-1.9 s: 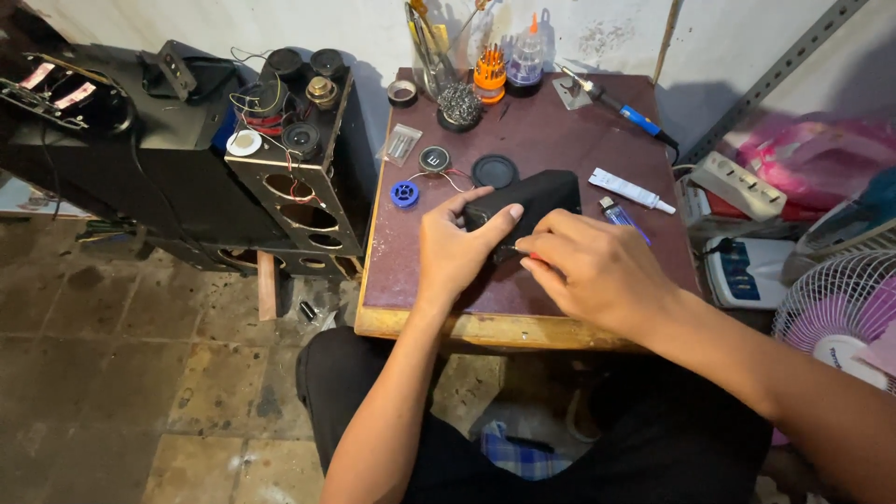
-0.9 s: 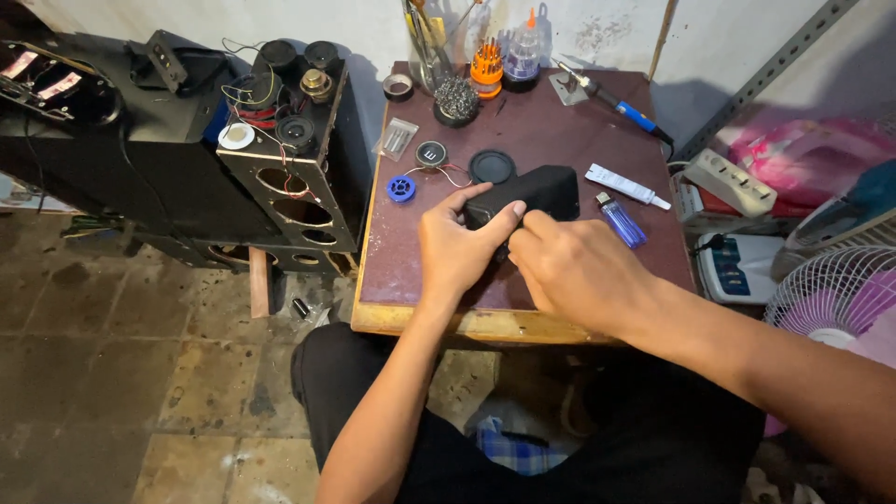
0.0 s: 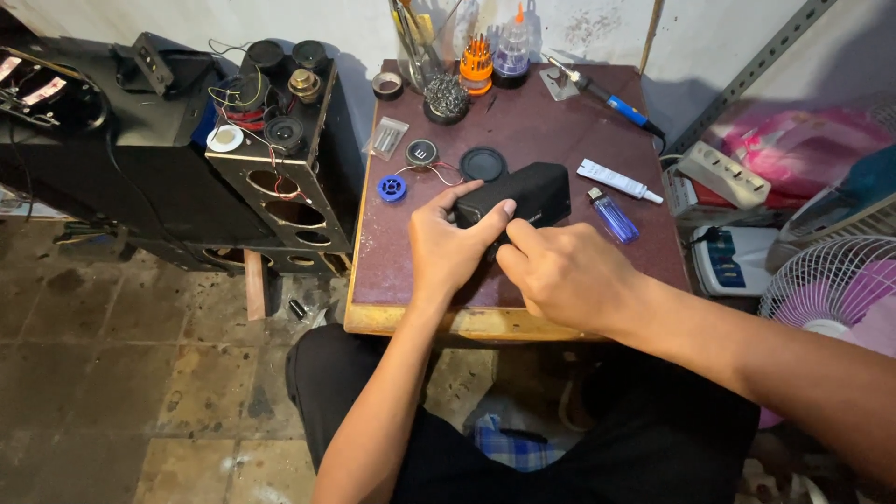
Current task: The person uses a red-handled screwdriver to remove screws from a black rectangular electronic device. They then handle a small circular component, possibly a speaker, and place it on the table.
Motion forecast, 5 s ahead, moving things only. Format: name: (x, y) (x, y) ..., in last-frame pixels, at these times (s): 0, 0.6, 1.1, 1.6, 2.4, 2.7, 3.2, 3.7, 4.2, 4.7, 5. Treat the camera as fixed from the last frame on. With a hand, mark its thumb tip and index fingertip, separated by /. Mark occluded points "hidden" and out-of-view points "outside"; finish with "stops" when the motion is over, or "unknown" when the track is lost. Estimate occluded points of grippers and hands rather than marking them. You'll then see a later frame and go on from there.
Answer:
black rectangular portable speaker: (524, 195) (523, 194) (523, 195) (490, 189) (448, 203) (464, 220) (509, 205) (536, 181) (533, 196) (585, 162) (626, 92)
small red-handled screwdriver: hidden hidden hidden (620, 129) hidden hidden (567, 215) (567, 215) (567, 215) (535, 230) (545, 261)
left hand: (507, 210)/(478, 183) (505, 208)/(478, 182) (505, 209)/(478, 182) (453, 183)/(444, 162) (375, 162)/(417, 157) (400, 170)/(436, 167) (471, 175)/(476, 165) (509, 203)/(481, 132) (528, 207)/(495, 146) (528, 241)/(510, 233) (537, 270)/(550, 252)
right hand: (516, 259)/(518, 266) (521, 256)/(518, 264) (514, 268)/(514, 262) (616, 145)/(617, 141) (489, 257)/(481, 236) (511, 236)/(500, 232) (535, 196)/(538, 154) (584, 145)/(564, 165) (563, 166)/(549, 195) (631, 150)/(624, 143) (670, 122)/(669, 81)

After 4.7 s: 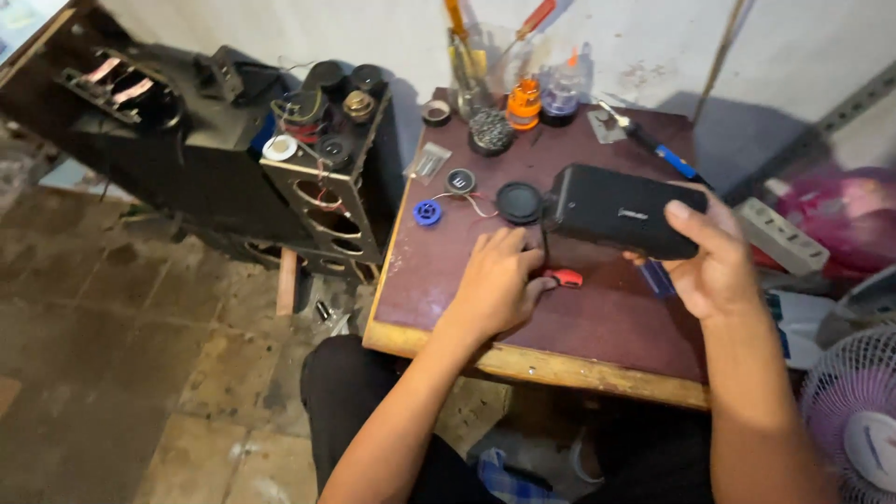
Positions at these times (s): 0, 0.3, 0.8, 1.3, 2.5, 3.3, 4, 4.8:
black rectangular portable speaker: (623, 213) (671, 153) (446, 240) (466, 270) (460, 252) stops
small red-handled screwdriver: (563, 277) (568, 311) (627, 402) (633, 394) (608, 297) (546, 250) (581, 264) (596, 263)
brass-backed small speaker driver: (357, 104) (357, 104) (357, 104) (357, 104) (357, 104) (357, 104) (357, 104) (365, 83)
left hand: (555, 284)/(537, 274) (560, 315)/(576, 300) (606, 405)/(632, 393) (605, 399)/(620, 391) (595, 296)/(604, 280) (597, 313)/(609, 290) (589, 320)/(603, 297) (360, 115)/(368, 109)
right hand: (673, 209)/(666, 199) (717, 190)/(721, 146) (477, 267)/(467, 196) (503, 294)/(474, 227) (602, 262)/(584, 242) (600, 311)/(594, 281) (588, 306)/(588, 277) (583, 295)/(591, 268)

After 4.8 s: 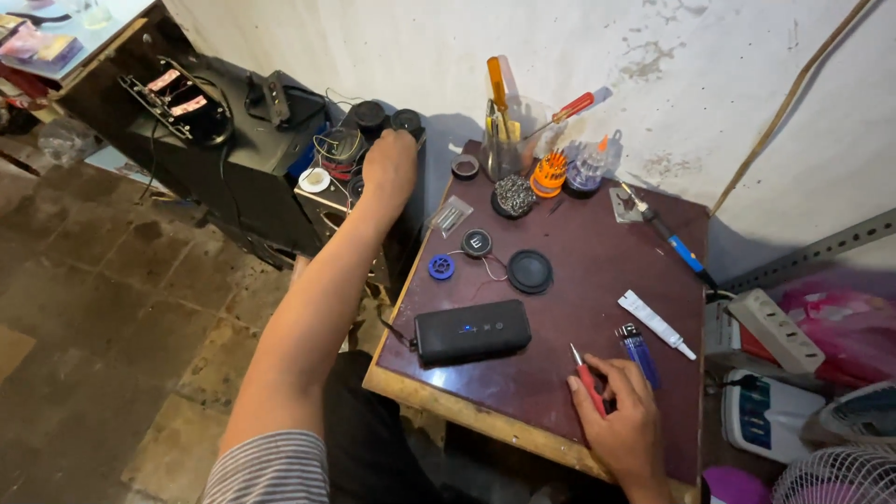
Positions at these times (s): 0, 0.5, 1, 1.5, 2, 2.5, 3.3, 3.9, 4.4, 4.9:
small red-handled screwdriver: (588, 381) (589, 383) (631, 423) stops
brass-backed small speaker driver: (404, 141) (411, 133) (561, 298) (594, 397) (591, 393) (594, 407) (601, 411) (610, 422) (600, 419) (566, 346)
small speaker driver with silver cone: hidden hidden (579, 305) (623, 405) (633, 419) (654, 421) (648, 414) (624, 422) (622, 414) (580, 343)
left hand: (394, 158)/(403, 152) (429, 137)/(412, 149) (571, 321)/(565, 264) (611, 440)/(606, 363) (580, 403)/(600, 350) (594, 437)/(600, 366) (620, 460)/(604, 371) (620, 461)/(619, 390) (613, 450)/(613, 388) (582, 371)/(586, 319)
right hand: (575, 381)/(587, 356) (578, 381)/(586, 360) (605, 382)/(626, 355) (612, 427)/(635, 377) (649, 443)/(637, 384) (637, 436)/(683, 412) (642, 434)/(671, 392) (621, 443)/(629, 395) (618, 433)/(626, 393) (615, 421)/(635, 375)

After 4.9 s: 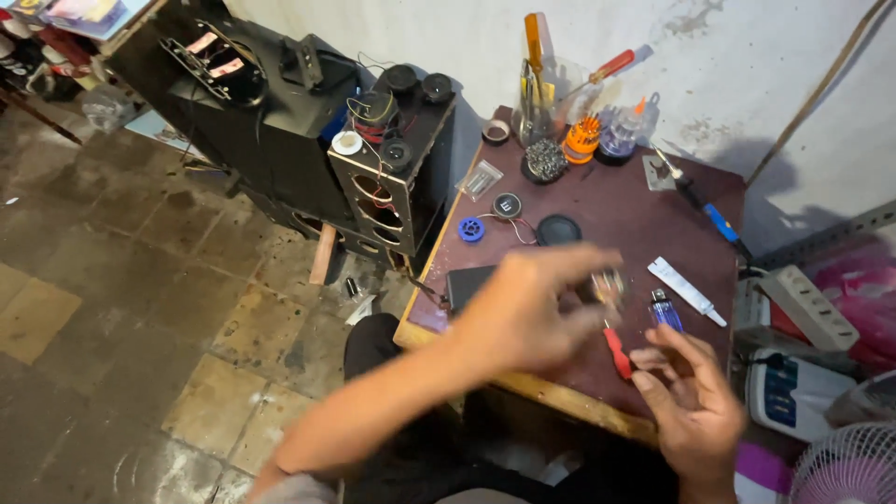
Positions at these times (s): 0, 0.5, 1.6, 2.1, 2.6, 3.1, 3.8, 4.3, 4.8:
small red-handled screwdriver: (616, 350) (616, 350) (613, 319) (620, 329) (621, 331) (643, 319) stops
brass-backed small speaker driver: (602, 290) hidden (427, 114) stops
small silver speaker driver with red wire: (507, 206) (507, 206) (507, 204) (512, 178) (572, 205) (657, 318) (669, 367) (671, 355) (670, 354)
black round disc with white wire: (559, 231) (559, 231) (559, 231) (546, 210) (567, 214) stops
left hand: (617, 314)/(623, 264) (427, 109)/(430, 104) (503, 224)/(508, 209) (517, 199)/(531, 169) (571, 230)/(588, 188) (661, 348)/(663, 301) (669, 402)/(682, 332) (665, 370)/(673, 327) (646, 351)/(647, 345)
right hand: (643, 375)/(666, 330) (644, 383)/(657, 344) (614, 346)/(621, 330) (611, 348)/(618, 332) (613, 346)/(620, 332) (681, 353)/(686, 333) (669, 381)/(693, 354) (669, 367)/(678, 342) (672, 370)/(676, 351)

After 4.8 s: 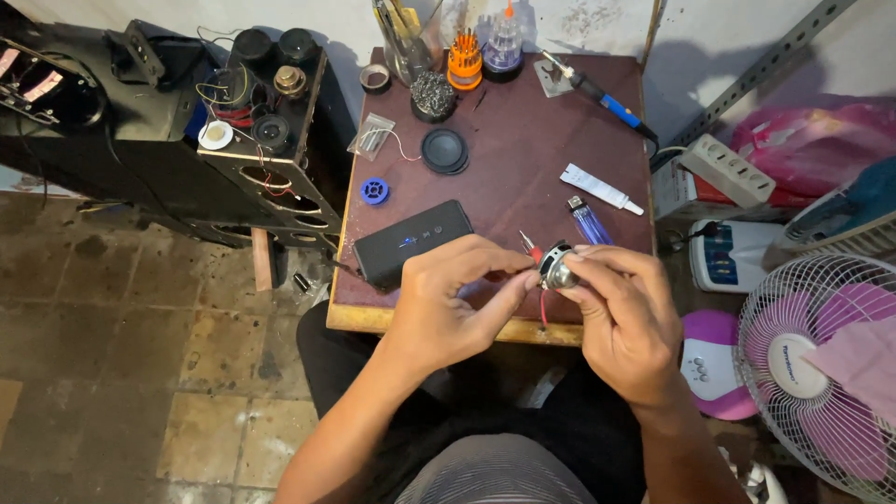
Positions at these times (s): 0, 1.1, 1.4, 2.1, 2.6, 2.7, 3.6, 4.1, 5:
small silver speaker driver with red wire: (559, 267) (542, 254) (539, 253) (553, 250) (548, 252) (549, 252) (555, 250) (544, 254) (525, 253)
left hand: (534, 272)/(532, 265) (515, 262)/(507, 257) (510, 261)/(502, 258) (503, 250)/(525, 226) (516, 249)/(520, 243) (522, 254)/(524, 247) (536, 252)/(540, 248) (519, 254)/(525, 250) (499, 256)/(488, 257)
right hand: (569, 281)/(568, 261) (547, 266)/(539, 249) (543, 264)/(535, 247) (555, 266)/(574, 243) (544, 265)/(566, 249) (544, 266)/(567, 250) (544, 272)/(576, 253) (535, 266)/(565, 257) (517, 266)/(537, 257)

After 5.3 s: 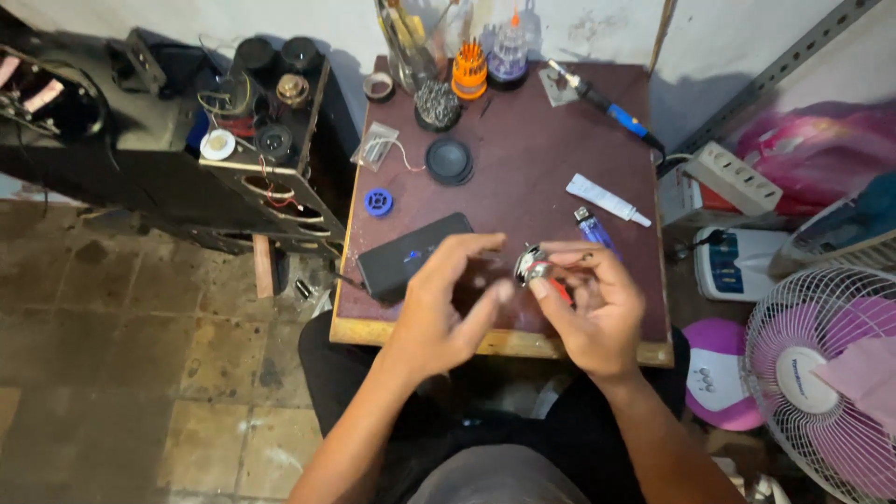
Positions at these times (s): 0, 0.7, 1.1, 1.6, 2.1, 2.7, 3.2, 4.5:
black rectangular portable speaker: (406, 256) (413, 264) (434, 241) (525, 122) (521, 119) (532, 113) stops
small silver speaker driver with red wire: (532, 266) (372, 314) (373, 320) (452, 254) (457, 238) (478, 162) (492, 165) (494, 207)
left hand: (504, 287)/(502, 241) (381, 333)/(362, 284) (382, 339)/(366, 293) (461, 274)/(451, 231) (469, 262)/(453, 216) (495, 182)/(473, 144) (510, 175)/(495, 147) (498, 230)/(504, 189)
right hand: (536, 280)/(554, 262) (438, 293)/(427, 219) (452, 277)/(435, 214) (532, 156)/(535, 99) (531, 150)/(531, 82) (493, 177)/(489, 140) (496, 186)/(499, 144) (380, 31)/(376, 21)

